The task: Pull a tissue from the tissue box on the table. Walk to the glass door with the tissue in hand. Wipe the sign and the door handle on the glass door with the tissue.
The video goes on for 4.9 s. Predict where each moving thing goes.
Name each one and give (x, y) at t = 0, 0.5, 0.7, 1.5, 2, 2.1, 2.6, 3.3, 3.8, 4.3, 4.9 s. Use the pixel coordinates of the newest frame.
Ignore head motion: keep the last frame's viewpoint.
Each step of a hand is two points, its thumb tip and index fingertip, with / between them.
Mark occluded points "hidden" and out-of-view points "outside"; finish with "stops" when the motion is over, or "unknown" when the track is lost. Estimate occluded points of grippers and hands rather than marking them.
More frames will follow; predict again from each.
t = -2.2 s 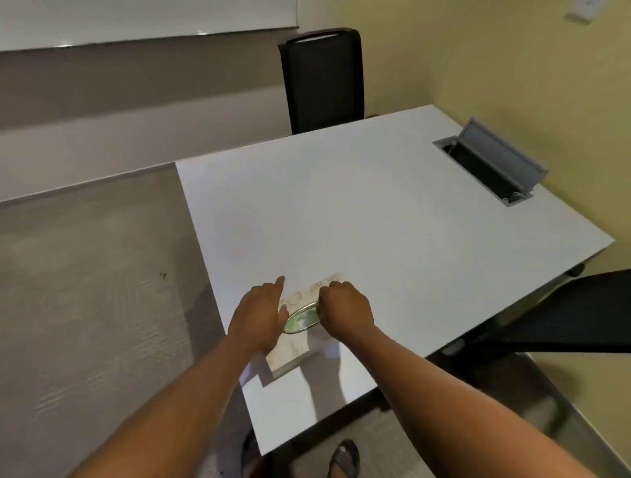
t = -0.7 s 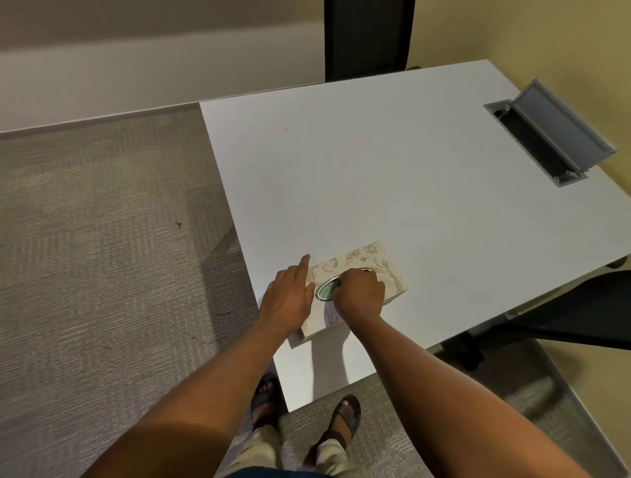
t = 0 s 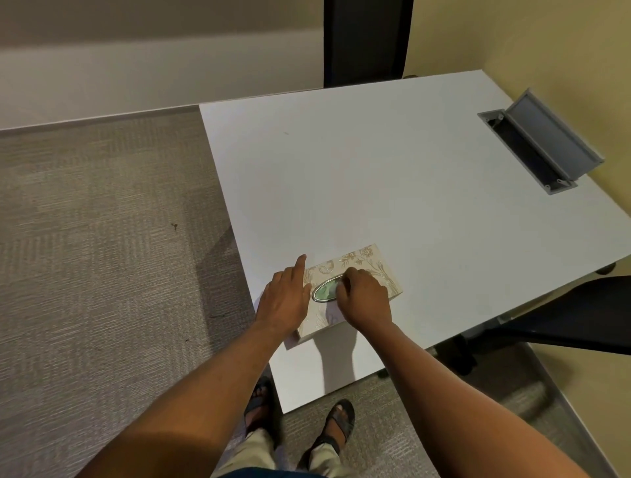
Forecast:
white paper tissue: hidden (340, 287) (346, 280) (391, 257) (529, 323) (561, 352) outside outside hidden hidden hidden
left hand: (308, 284)/(298, 254) (309, 284)/(300, 253) (308, 284)/(299, 254) (333, 272)/(338, 251) (503, 340)/(491, 310) (547, 355)/(519, 324) outside outside unknown
right hand: (344, 280)/(347, 283) (351, 274)/(352, 283) (358, 267)/(359, 276) (423, 251)/(418, 258) (581, 324)/(568, 330) outside/(620, 371) outside outside unknown

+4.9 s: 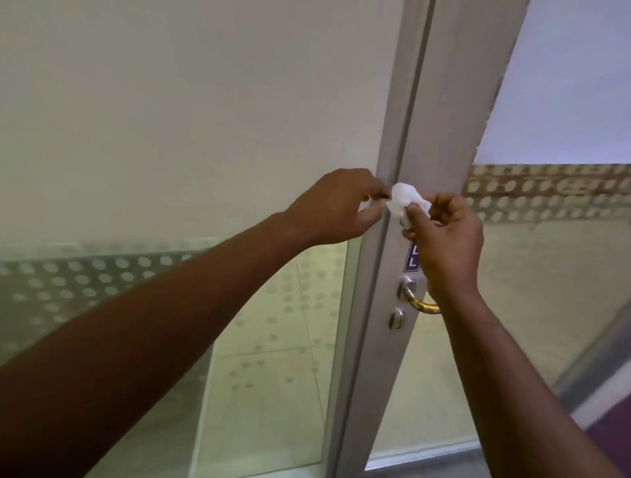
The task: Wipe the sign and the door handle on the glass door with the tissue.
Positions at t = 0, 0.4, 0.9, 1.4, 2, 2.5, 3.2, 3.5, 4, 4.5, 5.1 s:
white paper tissue: (405, 201) (464, 197) (456, 193) (446, 207) (439, 216) (441, 207) (429, 252) (432, 230) (433, 247) (433, 256) (452, 216)
left hand: (385, 200)/(389, 191) (404, 197)/(415, 170) (417, 202)/(441, 155) stops
right hand: (415, 204)/(421, 201) (469, 199)/(472, 184) (462, 196)/(468, 179) (447, 213)/(451, 200) (442, 218)/(443, 207) (445, 210)/(451, 197) (436, 252)/(433, 249) (439, 231)/(441, 225) (444, 247)/(443, 241) (436, 256)/(442, 249) (458, 218)/(462, 209)

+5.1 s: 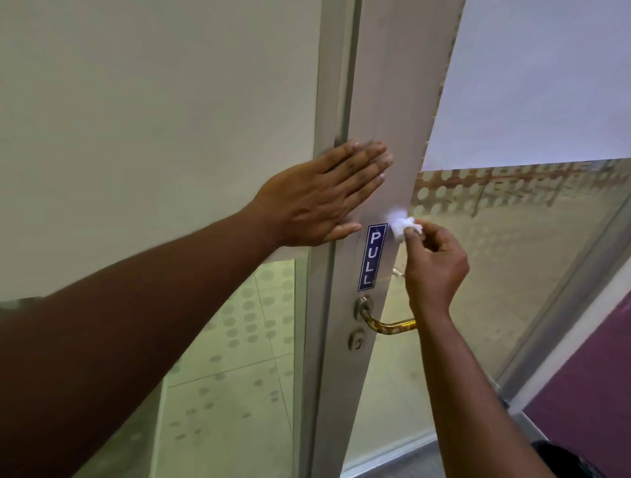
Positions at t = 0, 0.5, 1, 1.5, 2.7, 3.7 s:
white paper tissue: (404, 228) (391, 248) (387, 259) (388, 236) (394, 212) (391, 255)
right hand: (411, 230)/(415, 220) (392, 250)/(394, 242) (394, 261)/(393, 253) (391, 241)/(395, 229) (400, 212)/(398, 210) (395, 260)/(394, 246)

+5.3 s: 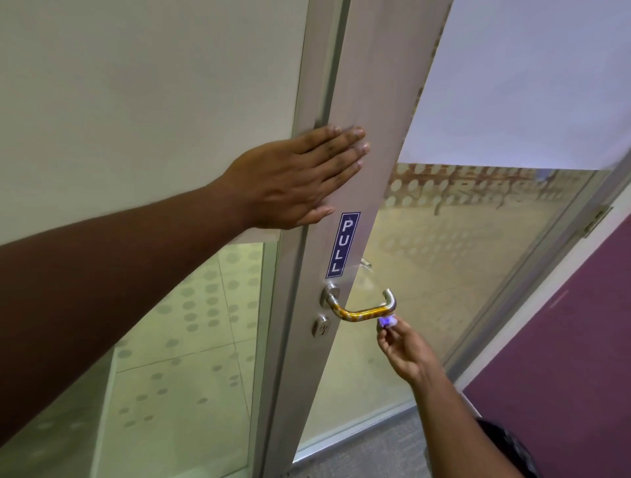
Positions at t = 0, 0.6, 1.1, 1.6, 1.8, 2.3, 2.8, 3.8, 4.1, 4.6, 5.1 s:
white paper tissue: (387, 320) hidden hidden (388, 321) (414, 305) (386, 305) (375, 310) (369, 308) (406, 305) (377, 307) (347, 308)
left hand: (340, 206)/(368, 147) (341, 206)/(368, 149) (340, 208)/(368, 149) (340, 209)/(368, 153) (342, 209)/(370, 148) (339, 248)/(367, 193) (328, 248)/(354, 194) (329, 247)/(355, 192) (330, 247)/(353, 191) stops

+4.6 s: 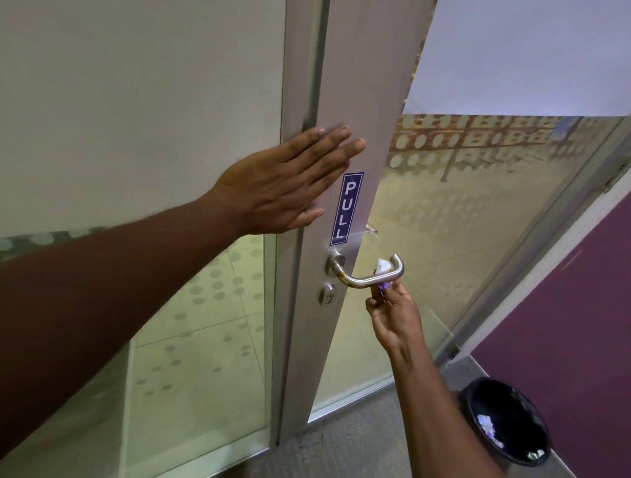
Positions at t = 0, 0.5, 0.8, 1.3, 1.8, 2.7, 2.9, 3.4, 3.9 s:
white paper tissue: (384, 273) (353, 275) (354, 280) (341, 284) (359, 294) (343, 286) (361, 282) hidden hidden
right hand: (376, 287)/(381, 268) (349, 291)/(349, 276) (348, 292)/(348, 275) (340, 292)/(334, 284) (356, 300)/(353, 294) (365, 281)/(346, 282) (369, 277)/(354, 273) (338, 270)/(339, 266) (337, 285)/(348, 282)

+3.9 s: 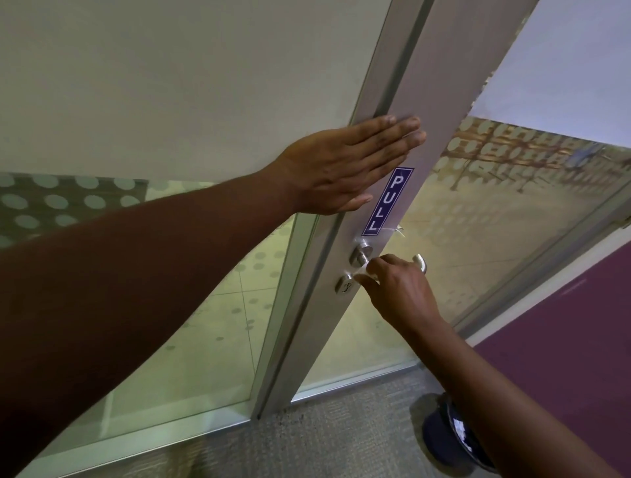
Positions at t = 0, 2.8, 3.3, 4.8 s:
white paper tissue: hidden (383, 279) (437, 277) (430, 278)
right hand: (363, 276)/(374, 274) (389, 289)/(385, 276) (438, 281)/(437, 275) (432, 276)/(432, 268)

